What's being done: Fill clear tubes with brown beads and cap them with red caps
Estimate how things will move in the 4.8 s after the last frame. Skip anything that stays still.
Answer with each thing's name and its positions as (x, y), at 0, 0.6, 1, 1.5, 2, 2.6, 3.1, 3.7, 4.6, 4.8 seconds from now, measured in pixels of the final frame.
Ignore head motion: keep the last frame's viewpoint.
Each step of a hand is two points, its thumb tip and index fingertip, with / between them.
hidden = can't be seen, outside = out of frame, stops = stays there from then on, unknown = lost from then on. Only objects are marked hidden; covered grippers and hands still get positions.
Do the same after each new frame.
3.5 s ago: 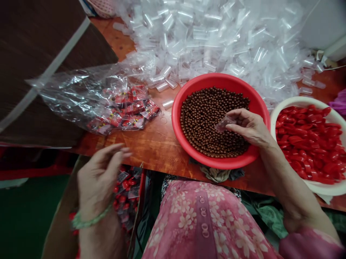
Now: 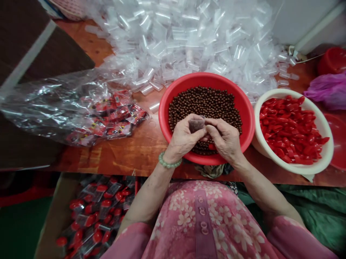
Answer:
clear plastic tube: (197, 125) (189, 120) (192, 121) (200, 127) (198, 126) (202, 128) (203, 127) (203, 130) stops
red plastic cap: (212, 146) (205, 141) (208, 129) (210, 125) (207, 123) (212, 125) (216, 123) (208, 122) (206, 126) (204, 124)
left hand: (214, 131)/(204, 124) (205, 118)/(197, 116) (208, 121)/(198, 119) (218, 136)/(206, 126) (218, 132)/(199, 127) (216, 136)/(205, 131) (213, 133)/(206, 131) (212, 135)/(211, 135) (212, 137)/(211, 136) (215, 136)/(210, 137)
right hand: (207, 125)/(200, 122) (208, 141)/(204, 138) (206, 133)/(202, 130) (208, 121)/(213, 115) (202, 134)/(205, 118) (205, 131)/(208, 125) (217, 122)/(211, 114) (209, 125)/(200, 115) (202, 140)/(197, 116) (198, 146)/(196, 113)

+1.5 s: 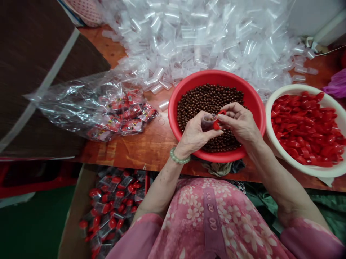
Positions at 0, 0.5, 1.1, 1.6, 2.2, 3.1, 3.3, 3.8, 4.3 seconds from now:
red plastic cap: (218, 121) (216, 119) (220, 122) (224, 119) (217, 119) (214, 122) (212, 120) (209, 119) (207, 119)
left hand: (227, 132)/(214, 122) (227, 129)/(207, 124) (224, 133)/(213, 128) (221, 129)/(214, 127) (221, 132)/(219, 132) (220, 134)/(219, 133) (224, 132)/(218, 133) (225, 131)/(216, 130) (223, 131)/(213, 131)
right hand: (216, 117)/(222, 111) (210, 130)/(213, 114) (214, 127)/(216, 122) (226, 118)/(220, 111) (217, 121)/(209, 111) (210, 136)/(206, 112) (206, 142)/(205, 109) (205, 133)/(202, 109) (202, 134)/(200, 111)

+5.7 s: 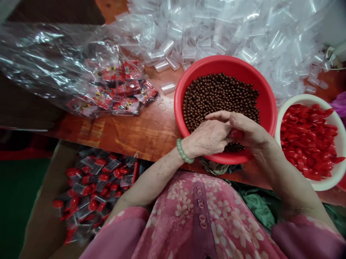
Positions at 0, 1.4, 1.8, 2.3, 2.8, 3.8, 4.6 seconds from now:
clear plastic tube: (228, 135) (225, 133) (227, 135) (226, 135) (225, 136) (225, 132) (228, 128)
red plastic cap: (236, 135) (236, 131) (236, 134) (232, 134) (233, 135) (231, 129) (234, 124)
left hand: (233, 137)/(231, 133) (234, 141)/(231, 138) (238, 148)/(229, 147) (235, 151)/(220, 147) (233, 149)/(223, 146) (237, 142)/(223, 144) (236, 128)/(237, 124)
right hand: (226, 118)/(206, 121) (232, 96)/(204, 119) (229, 99)/(201, 127) (218, 107)/(204, 122) (228, 99)/(201, 124) (227, 91)/(203, 116) (275, 92)/(225, 103)

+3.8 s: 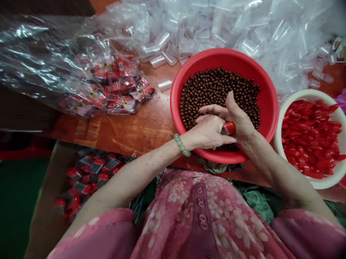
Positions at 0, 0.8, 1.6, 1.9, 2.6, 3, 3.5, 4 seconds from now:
clear plastic tube: (223, 130) (226, 127) (72, 188) hidden hidden hidden hidden hidden
red plastic cap: (230, 128) (232, 122) (74, 178) hidden hidden hidden hidden hidden
clear plastic tube: (165, 85) (165, 85) (165, 85) (165, 85) (163, 97) (207, 120) (215, 113) hidden
left hand: (236, 141)/(221, 143) (234, 127)/(235, 123) (83, 179)/(90, 173) (94, 141)/(89, 129) (163, 84)/(159, 65) (217, 133)/(218, 78) (214, 107)/(209, 82) (187, 83)/(192, 74)
right hand: (225, 87)/(200, 114) (277, 88)/(224, 100) (218, 117)/(216, 117) (214, 120)/(214, 120) (215, 119)/(212, 119) (211, 129)/(206, 126) (219, 118)/(217, 116) (194, 115)/(192, 113)

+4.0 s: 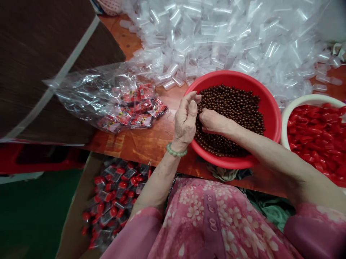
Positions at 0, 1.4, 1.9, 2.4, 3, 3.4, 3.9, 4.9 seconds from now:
clear plastic tube: hidden (230, 126) (227, 125) (226, 125) (222, 125) stops
red plastic cap: hidden hidden hidden outside (246, 119) hidden hidden hidden
left hand: (192, 102)/(196, 94) (232, 126)/(239, 116) (233, 140)/(238, 115) (231, 139)/(235, 115) (234, 134)/(229, 125) (231, 136)/(226, 128) (233, 137)/(230, 130) (238, 131)/(226, 134)

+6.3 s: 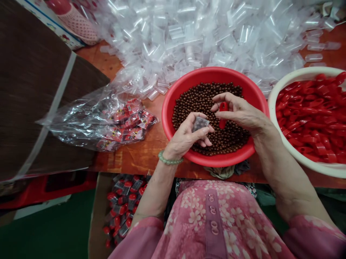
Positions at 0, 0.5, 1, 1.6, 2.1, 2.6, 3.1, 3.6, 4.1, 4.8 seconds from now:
clear plastic tube: (201, 125) (199, 123) (197, 123) (199, 125) (200, 128) (193, 123) (191, 123) (198, 125) (198, 126) (193, 123)
red plastic cap: (223, 114) (219, 113) (214, 111) (201, 118) (200, 123) (199, 116) (206, 115) (197, 115) (198, 119) (187, 113)
left hand: (214, 129)/(205, 120) (209, 125)/(206, 116) (212, 127)/(205, 123) (209, 129)/(203, 129) (211, 132)/(207, 130) (206, 118)/(203, 123) (204, 120)/(204, 121) (206, 125)/(206, 125) (208, 124)/(206, 128) (197, 109)/(198, 115)
right hand: (214, 115)/(212, 102) (214, 115)/(212, 100) (210, 111)/(210, 99) (202, 124)/(195, 115) (203, 127)/(193, 124) (204, 123)/(194, 105) (210, 116)/(210, 105) (194, 138)/(191, 106) (197, 136)/(196, 114) (194, 136)/(184, 106)

